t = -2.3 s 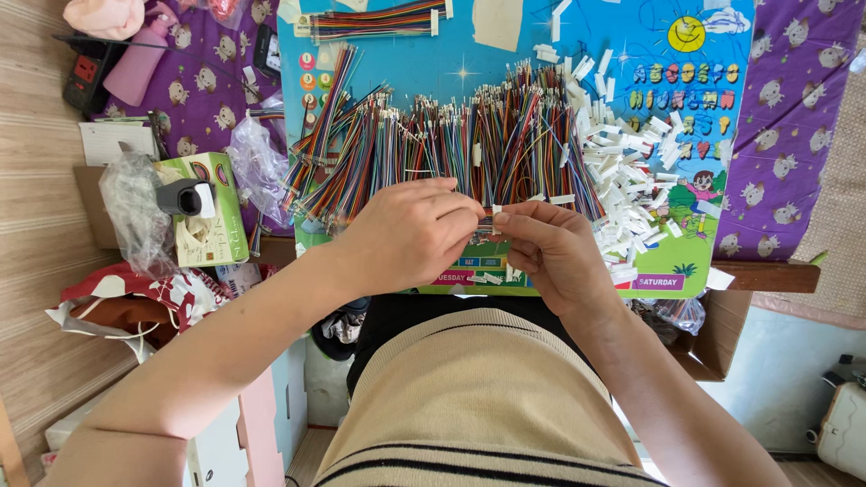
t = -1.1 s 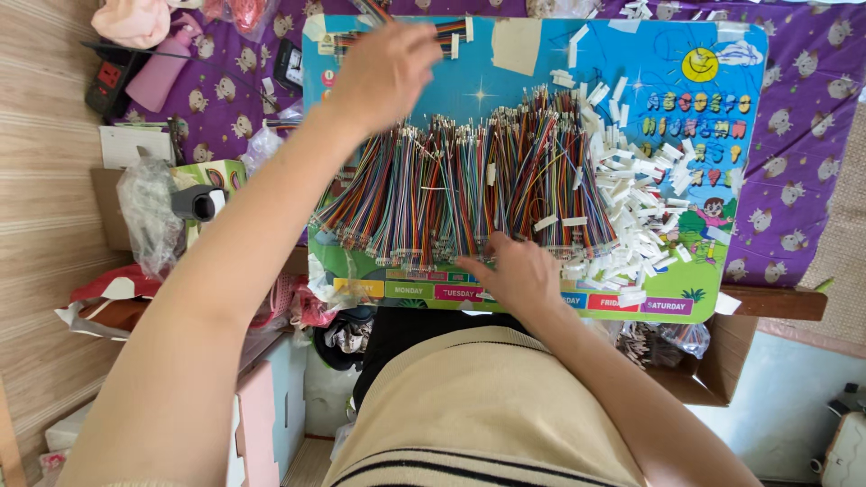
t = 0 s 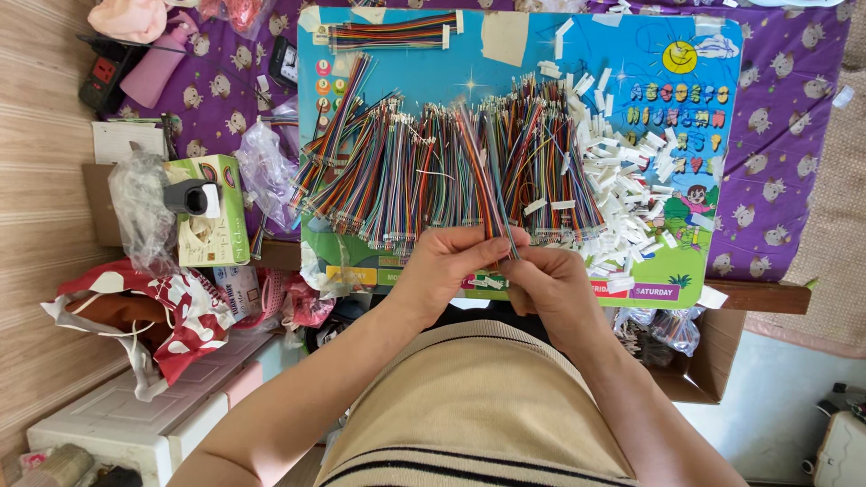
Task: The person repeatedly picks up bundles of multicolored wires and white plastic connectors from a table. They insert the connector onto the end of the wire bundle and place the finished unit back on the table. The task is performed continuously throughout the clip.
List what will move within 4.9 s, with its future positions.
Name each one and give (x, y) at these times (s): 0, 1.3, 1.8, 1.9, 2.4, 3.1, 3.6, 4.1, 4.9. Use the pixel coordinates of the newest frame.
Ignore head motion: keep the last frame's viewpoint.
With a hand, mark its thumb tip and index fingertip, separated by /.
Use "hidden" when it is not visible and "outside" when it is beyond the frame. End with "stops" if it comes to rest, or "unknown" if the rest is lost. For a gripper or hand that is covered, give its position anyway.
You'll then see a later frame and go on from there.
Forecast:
multicolored wire bundle: (484, 189) (454, 278) (439, 276) (437, 278) (440, 280) (433, 286) (418, 292) (403, 283) (399, 284)
white plastic connector: hidden hidden hidden hidden hidden (499, 244) (471, 250) (490, 265) (484, 265)
left hand: (503, 246)/(518, 240) (493, 239)/(501, 244) (483, 243)/(485, 249) (481, 243)/(483, 249) (484, 237)/(488, 245) (476, 249)/(484, 252) (470, 271)/(478, 277) (473, 276)/(469, 287) (469, 279)/(465, 292)
right hand: (508, 263)/(501, 283) (532, 192)/(551, 237) (520, 197)/(531, 249) (521, 201)/(528, 252) (504, 195)/(480, 212) (508, 234)/(481, 218) (494, 259)/(478, 247) (515, 263)/(500, 248) (505, 265)/(495, 254)

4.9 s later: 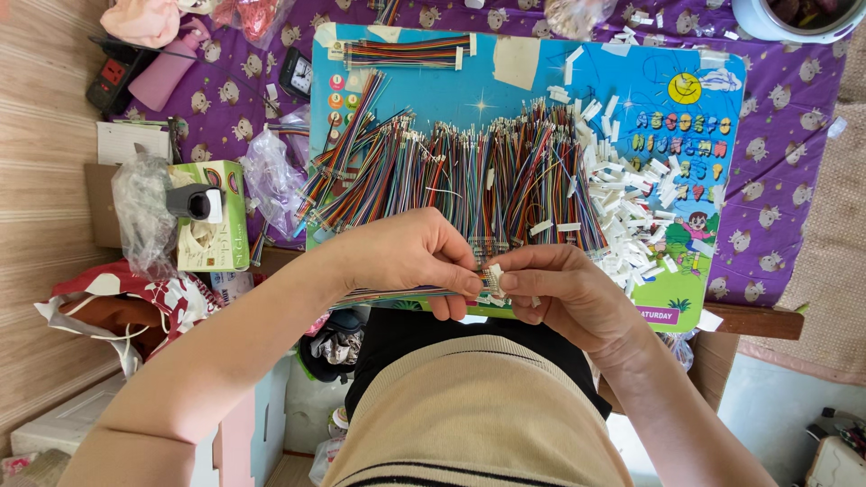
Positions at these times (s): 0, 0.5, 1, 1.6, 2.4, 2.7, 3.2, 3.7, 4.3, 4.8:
multicolored wire bundle: (406, 292) (407, 289) (410, 288) (428, 264) (420, 266) (415, 262) (390, 87) (394, 59) stops
white plastic connector: (495, 276) (492, 275) (490, 261) (502, 256) (489, 263) (483, 250) (447, 81) (457, 58) stops
multicolored wire bundle: (355, 123) (355, 123) (355, 123) (355, 123) (355, 123) (355, 123) (365, 126) (373, 128) (457, 143) (448, 166)
left hand: (478, 290)/(472, 303) (475, 291)/(469, 302) (474, 278)/(467, 289) (483, 273)/(475, 287) (473, 280)/(462, 287) (473, 264)/(454, 270) (433, 89)/(425, 84) (359, 154)/(347, 155) (469, 223)/(484, 212) (460, 191)/(475, 189)
right hand: (512, 277)/(502, 266) (507, 281)/(496, 272) (495, 272)/(492, 268) (502, 264)/(499, 256) (494, 279)/(490, 273) (489, 261)/(489, 254) (510, 223)/(491, 231) (496, 225)/(479, 232) (473, 235)/(462, 240) (478, 256)/(472, 265)

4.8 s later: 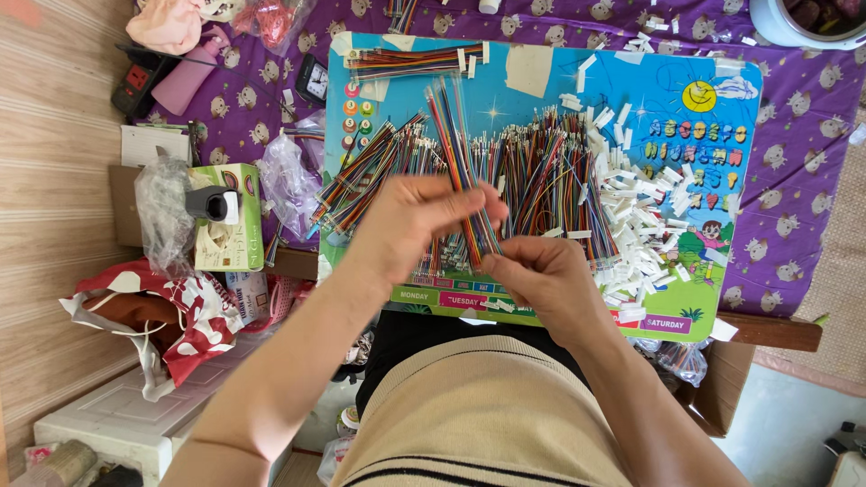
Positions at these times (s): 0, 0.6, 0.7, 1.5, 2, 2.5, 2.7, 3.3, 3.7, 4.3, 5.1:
multicolored wire bundle: (461, 176) (475, 288) (473, 292) (464, 291) (455, 294) (454, 293) (454, 292) (447, 274) (435, 291) (415, 296) (413, 288)
white plastic connector: hidden hidden hidden hidden hidden hidden hidden (533, 253) (511, 244) (508, 264) (504, 278)
left hand: (472, 199)/(487, 196) (524, 238)/(519, 254) (524, 247)/(517, 261) (513, 246)/(510, 260) (508, 246)/(511, 254) (503, 250)/(512, 250) (502, 250)/(510, 252) (491, 232)/(499, 240) (485, 266)/(493, 274) (487, 284)/(482, 296) (485, 289)/(472, 301)
right hand: (489, 263)/(482, 272) (541, 206)/(521, 230) (531, 207)/(515, 223) (533, 206)/(514, 230) (527, 211)/(509, 234) (532, 216)/(532, 257) (537, 218)/(531, 254) (537, 223)/(515, 195) (518, 251)/(502, 226) (526, 262)/(511, 255) (522, 277)/(509, 265)

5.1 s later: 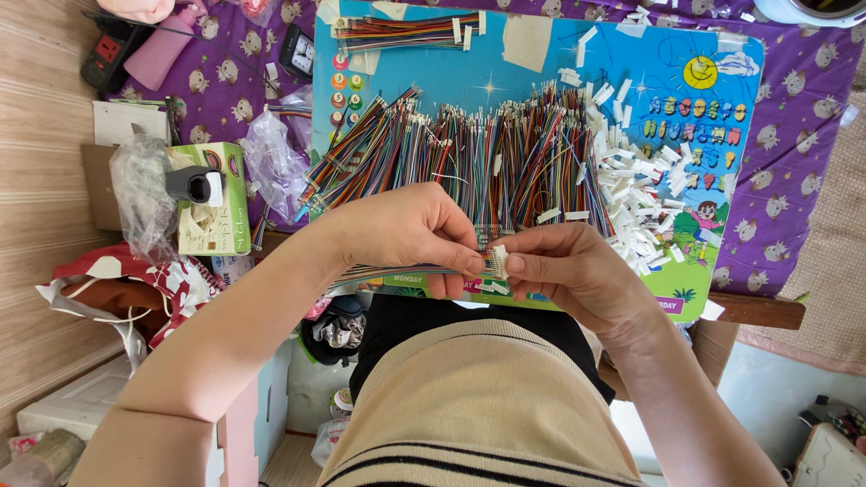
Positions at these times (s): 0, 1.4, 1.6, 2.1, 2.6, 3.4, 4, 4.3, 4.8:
multicolored wire bundle: (406, 271) (412, 261) (416, 256) (404, 254) (405, 245) (409, 219) (376, 32) stops
white plastic connector: (498, 260) (493, 240) (487, 239) (482, 246) (483, 235) (496, 225) (440, 41) stops
multicolored wire bundle: hidden hidden hidden hidden hidden hidden hidden (372, 179) (438, 207)
left hand: (480, 271)/(466, 284) (481, 256)/(474, 268) (469, 255)/(453, 272) (466, 261)/(452, 274) (473, 250)/(457, 251) (471, 242)/(465, 235) (414, 76)/(406, 69) (370, 213)/(355, 223) (432, 227)/(452, 229)
right hand: (517, 259)/(503, 247) (501, 245)/(494, 241) (493, 247)/(488, 240) (490, 254)/(483, 247) (495, 241)/(487, 233) (510, 229)/(502, 225) (533, 221)/(517, 225) (488, 224)/(474, 231) (453, 254)/(466, 276)

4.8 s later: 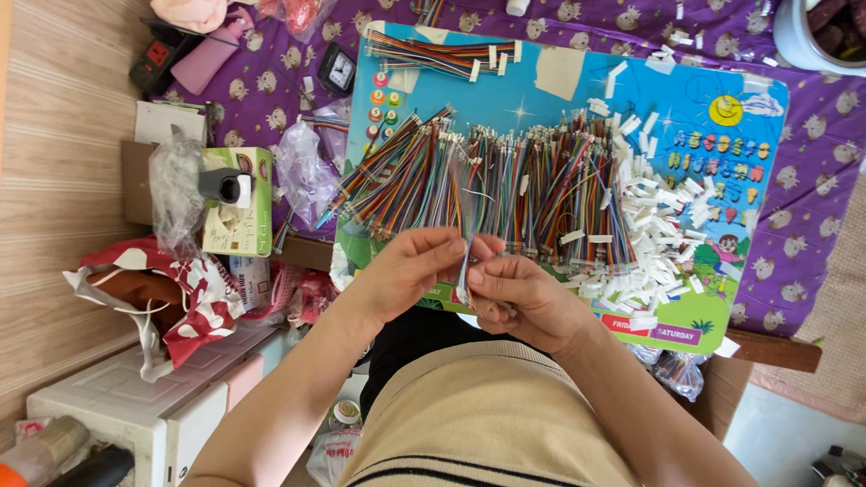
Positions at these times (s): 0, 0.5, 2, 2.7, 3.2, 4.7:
multicolored wire bundle: (465, 223) (505, 178) (478, 280) (476, 285) (472, 289) (454, 276)
left hand: (459, 242)/(477, 245) (507, 255)/(516, 258) (521, 257)/(514, 265) (517, 257)/(509, 267) (516, 260)/(510, 269) (497, 247)/(505, 256)
right hand: (476, 270)/(488, 292) (497, 266)/(500, 295) (549, 215)/(529, 235) (551, 227)/(514, 239) (549, 218)/(508, 238) (547, 243)/(526, 205)

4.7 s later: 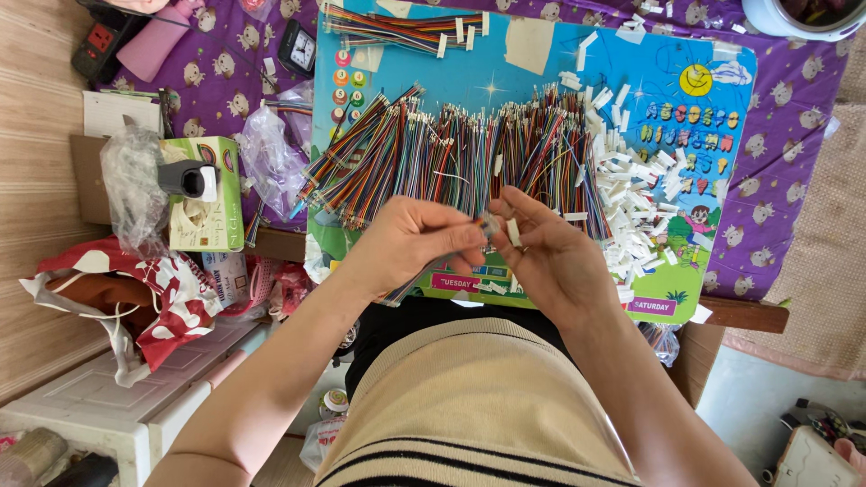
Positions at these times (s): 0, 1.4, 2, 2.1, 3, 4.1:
multicolored wire bundle: (433, 265) (417, 280) (415, 279) (416, 278) (413, 278) (427, 253)
white plastic connector: (513, 231) (508, 259) (508, 261) (505, 259) (495, 259) (499, 239)
left hand: (475, 233)/(485, 242) (490, 274)/(481, 286) (490, 275)/(481, 288) (490, 275)/(481, 287) (480, 274)/(472, 286) (491, 254)/(470, 259)
right hand: (526, 226)/(504, 188) (527, 260)/(512, 251) (524, 268)/(513, 259) (522, 265)/(511, 255) (505, 267)/(499, 262) (509, 243)/(505, 236)

